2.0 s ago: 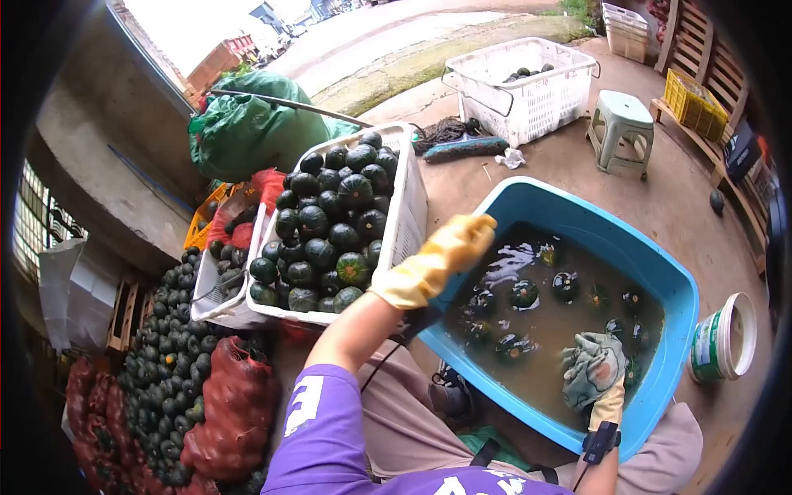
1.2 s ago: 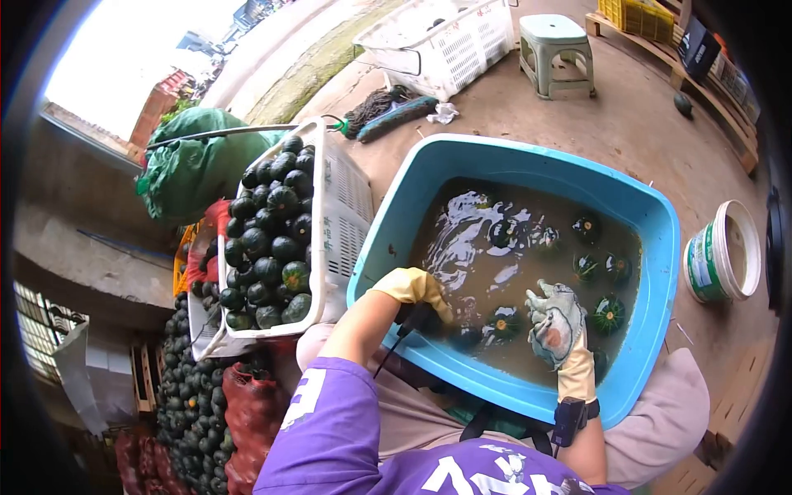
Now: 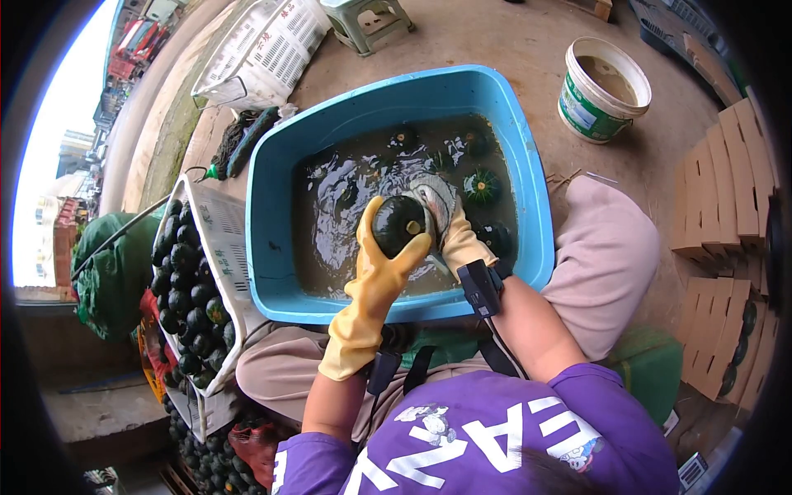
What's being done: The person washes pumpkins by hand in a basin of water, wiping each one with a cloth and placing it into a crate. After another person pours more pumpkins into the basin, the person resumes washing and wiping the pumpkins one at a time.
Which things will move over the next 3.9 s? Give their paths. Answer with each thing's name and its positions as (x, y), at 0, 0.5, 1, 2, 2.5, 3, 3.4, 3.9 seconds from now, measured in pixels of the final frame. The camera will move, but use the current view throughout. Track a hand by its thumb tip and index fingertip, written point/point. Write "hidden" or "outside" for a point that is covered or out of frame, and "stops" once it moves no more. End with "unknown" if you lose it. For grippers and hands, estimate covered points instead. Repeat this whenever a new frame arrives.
grey-green cloth: (434, 208) (417, 219) (410, 226) (423, 219) (446, 222) (426, 221) (431, 218) (424, 222)
small dark green pumpkin: (400, 226) (379, 222) (383, 238) (405, 251) (162, 272) (164, 266) stops
left hand: (416, 237)/(390, 203) (377, 229)/(373, 207) (366, 201)/(377, 202) (370, 258)/(375, 229) (139, 283)/(154, 265) (335, 208)/(321, 178) (348, 261)/(339, 255) (377, 266)/(379, 258)
right hand: (401, 210)/(403, 201) (395, 225)/(381, 205) (393, 224)/(378, 214) (399, 219)/(391, 213) (441, 198)/(426, 206) (419, 203)/(406, 208) (424, 190)/(408, 202) (410, 192)/(399, 203)

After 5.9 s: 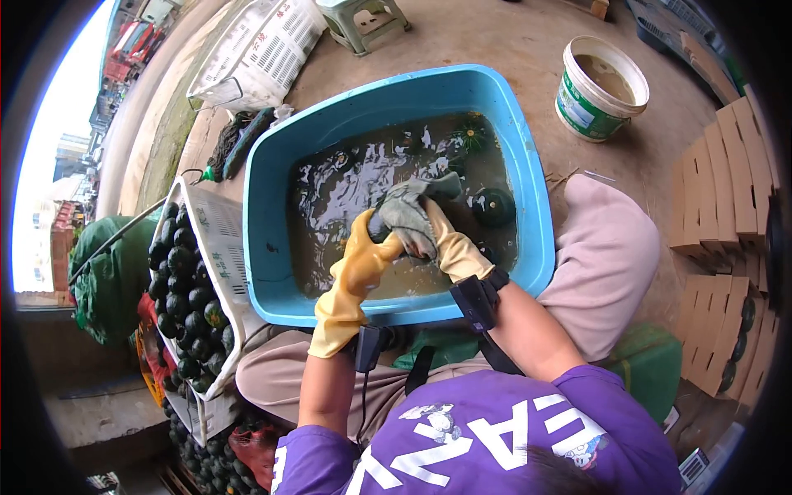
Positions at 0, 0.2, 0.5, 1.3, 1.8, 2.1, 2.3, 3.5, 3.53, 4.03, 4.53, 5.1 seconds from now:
grey-green cloth: (412, 213) (421, 218) (405, 222) (426, 205) (407, 229) (394, 244) (418, 232) (409, 224) (416, 219) (425, 207) (413, 205) (407, 214)
small dark green pumpkin: (382, 226) (392, 240) (389, 247) (396, 212) (383, 259) (235, 267) (187, 291) hidden hidden hidden hidden hidden
small dark green pumpkin: hidden hidden hidden hidden hidden hidden hidden (399, 227) (414, 230) (413, 219) (378, 223) (395, 249)
left hand: (409, 247)/(387, 213) (402, 251)/(381, 210) (395, 237)/(377, 217) (425, 241)/(374, 200) (398, 276)/(377, 234) (220, 266)/(233, 259) (195, 289)/(181, 281) (402, 218)/(382, 178) (411, 222)/(392, 176) (416, 227)/(379, 162) (397, 249)/(389, 214) (405, 247)/(386, 215)
right hand: (413, 201)/(400, 204) (406, 206)/(392, 204) (395, 221)/(387, 226) (406, 196)/(399, 195) (394, 221)/(384, 219) (393, 217)/(376, 223) (416, 205)/(401, 211) (401, 209)/(395, 202) (399, 209)/(394, 196) (392, 221)/(379, 205) (387, 214)/(381, 213) (401, 210)/(392, 207)

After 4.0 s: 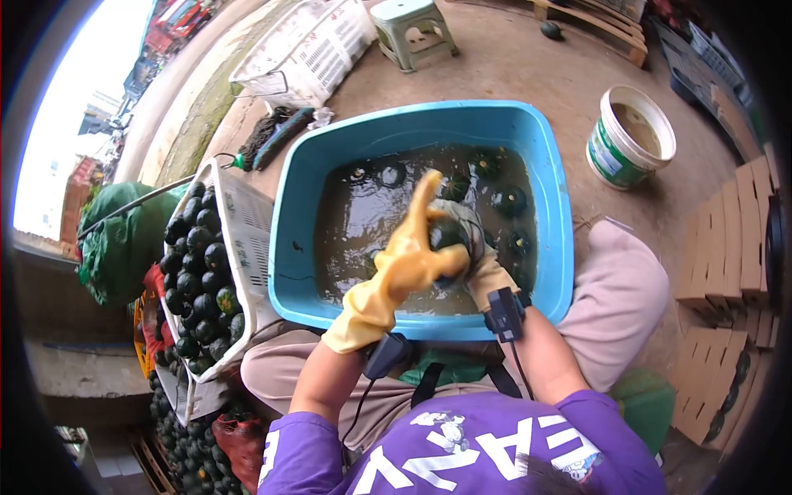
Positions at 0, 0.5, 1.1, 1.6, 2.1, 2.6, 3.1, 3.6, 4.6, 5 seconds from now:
grey-green cloth: (463, 231) (448, 228) (443, 235) (463, 249) (463, 235) (436, 259) (434, 249) (436, 240) (432, 237) (435, 232)
small dark green pumpkin: (447, 241) (408, 240) (420, 267) (428, 243) (425, 241) (385, 248) (193, 199) (208, 177) stops
left hand: (455, 249)/(428, 182) (431, 267)/(427, 233) (439, 266)/(424, 234) (422, 197)/(440, 206) (441, 258)/(433, 229) (336, 262)/(345, 242) (194, 204)/(176, 200) (343, 206)/(337, 177) (410, 219)/(417, 214) (424, 225)/(424, 211)
right hand: (430, 240)/(420, 223) (423, 233)/(417, 231) (438, 231)/(429, 227) (433, 240)/(427, 207) (456, 211)/(442, 217) (438, 228)/(424, 232) (440, 222)/(429, 224) (442, 210)/(428, 214) (437, 225)/(431, 214) (435, 218)/(418, 218)

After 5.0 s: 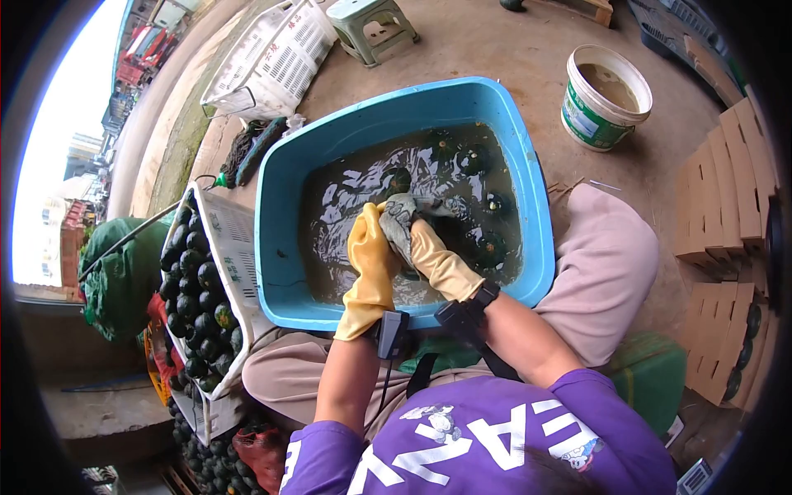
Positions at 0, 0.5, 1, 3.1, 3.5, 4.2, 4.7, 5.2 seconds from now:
grey-green cloth: (405, 220) (401, 221) (395, 222) (405, 240) (399, 224) (444, 235) (423, 246) (406, 212)
small dark green pumpkin: (386, 233) (375, 235) (365, 240) (154, 300) hidden hidden hidden hidden
small dark green pumpkin: hidden hidden hidden hidden hidden (410, 229) (387, 212) (374, 230)
left hand: (391, 215)/(390, 201) (394, 242)/(386, 215) (349, 223)/(365, 218) (152, 297)/(161, 291) (327, 213)/(313, 187) (417, 241)/(398, 188) (416, 216)/(365, 178) (395, 251)/(404, 229)
right hand: (402, 206)/(385, 209) (388, 224)/(379, 214) (379, 230)/(374, 217) (395, 212)/(385, 231) (396, 201)/(393, 208) (442, 190)/(418, 202) (420, 196)/(397, 201) (393, 219)/(388, 205)

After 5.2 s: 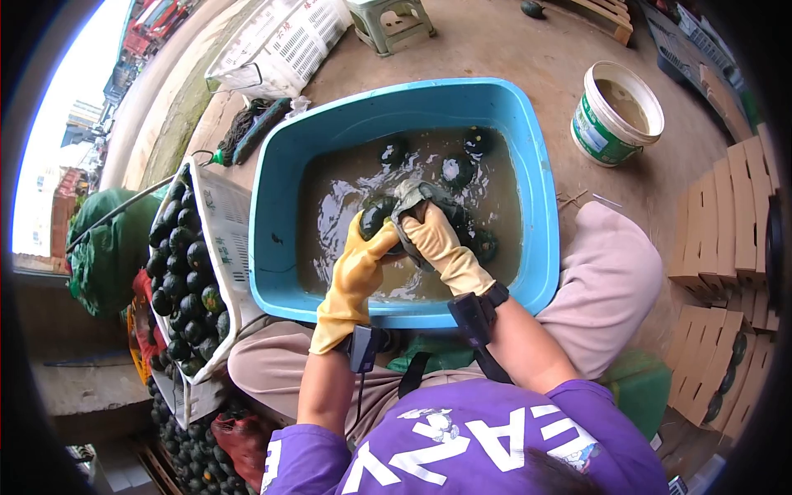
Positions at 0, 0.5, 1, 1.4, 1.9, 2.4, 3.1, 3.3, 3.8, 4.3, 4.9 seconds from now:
grey-green cloth: (415, 208) (408, 211) (396, 218) (411, 230) (423, 236) (433, 210) (414, 244) (428, 249) (361, 229) (407, 223) (427, 212)
small dark green pumpkin: (381, 224) (398, 260) (383, 242) (388, 246) (403, 235) (393, 234) (357, 245) (337, 249) (380, 238) (409, 255) (402, 233)
left hand: (400, 248)/(413, 226) (409, 247)/(393, 229) (405, 253)/(371, 214) (386, 236)/(380, 210) (384, 191)/(391, 176) (392, 242)/(397, 217) (318, 242)/(353, 230) (286, 235)/(321, 231) (353, 225)/(359, 215) (386, 231)/(387, 225) (426, 255)/(395, 211)
right hand: (400, 214)/(395, 198) (401, 217)/(394, 217) (389, 228)/(381, 214) (403, 207)/(407, 211) (425, 194)/(399, 198) (423, 194)/(412, 205) (400, 270)/(407, 265) (435, 286)/(439, 274) (351, 253)/(350, 236) (395, 220)/(385, 226) (413, 206)/(412, 212)

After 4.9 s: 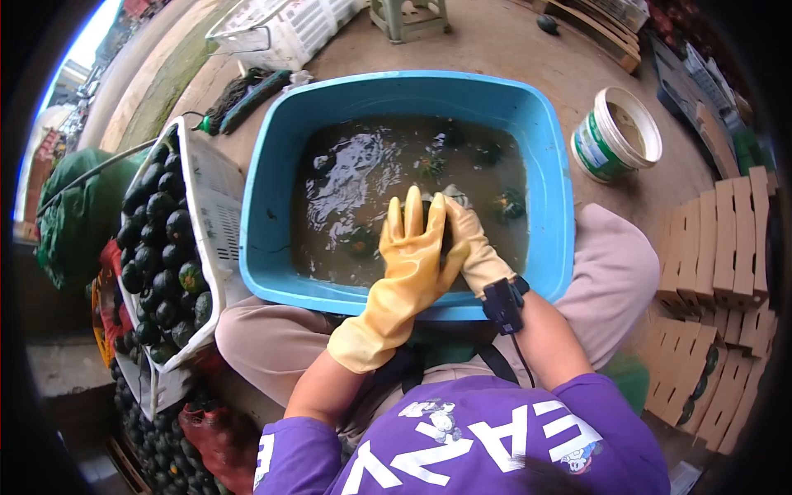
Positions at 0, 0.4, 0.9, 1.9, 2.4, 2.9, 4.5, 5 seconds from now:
grey-green cloth: (454, 202) (437, 205) (425, 244) (423, 235) (435, 252) (439, 226) (449, 204) (438, 204)
small dark green pumpkin: (423, 220) (413, 242) (179, 275) (189, 281) stops
small dark green pumpkin: hidden hidden hidden hidden (425, 204) (425, 241) (397, 202) (408, 205)
left hand: (461, 244)/(438, 195) (389, 243)/(403, 228) (179, 274)/(170, 261) (352, 256)/(364, 240) (437, 215)/(415, 169) (417, 209)/(417, 204) (408, 209)/(396, 189) (422, 223)/(395, 173)
right hand: (441, 194)/(438, 200) (425, 203)/(425, 207) (417, 205)/(422, 225) (417, 214)/(412, 223) (449, 188)/(425, 195) (439, 191)/(416, 204) (409, 215)/(410, 199) (429, 192)/(411, 193)

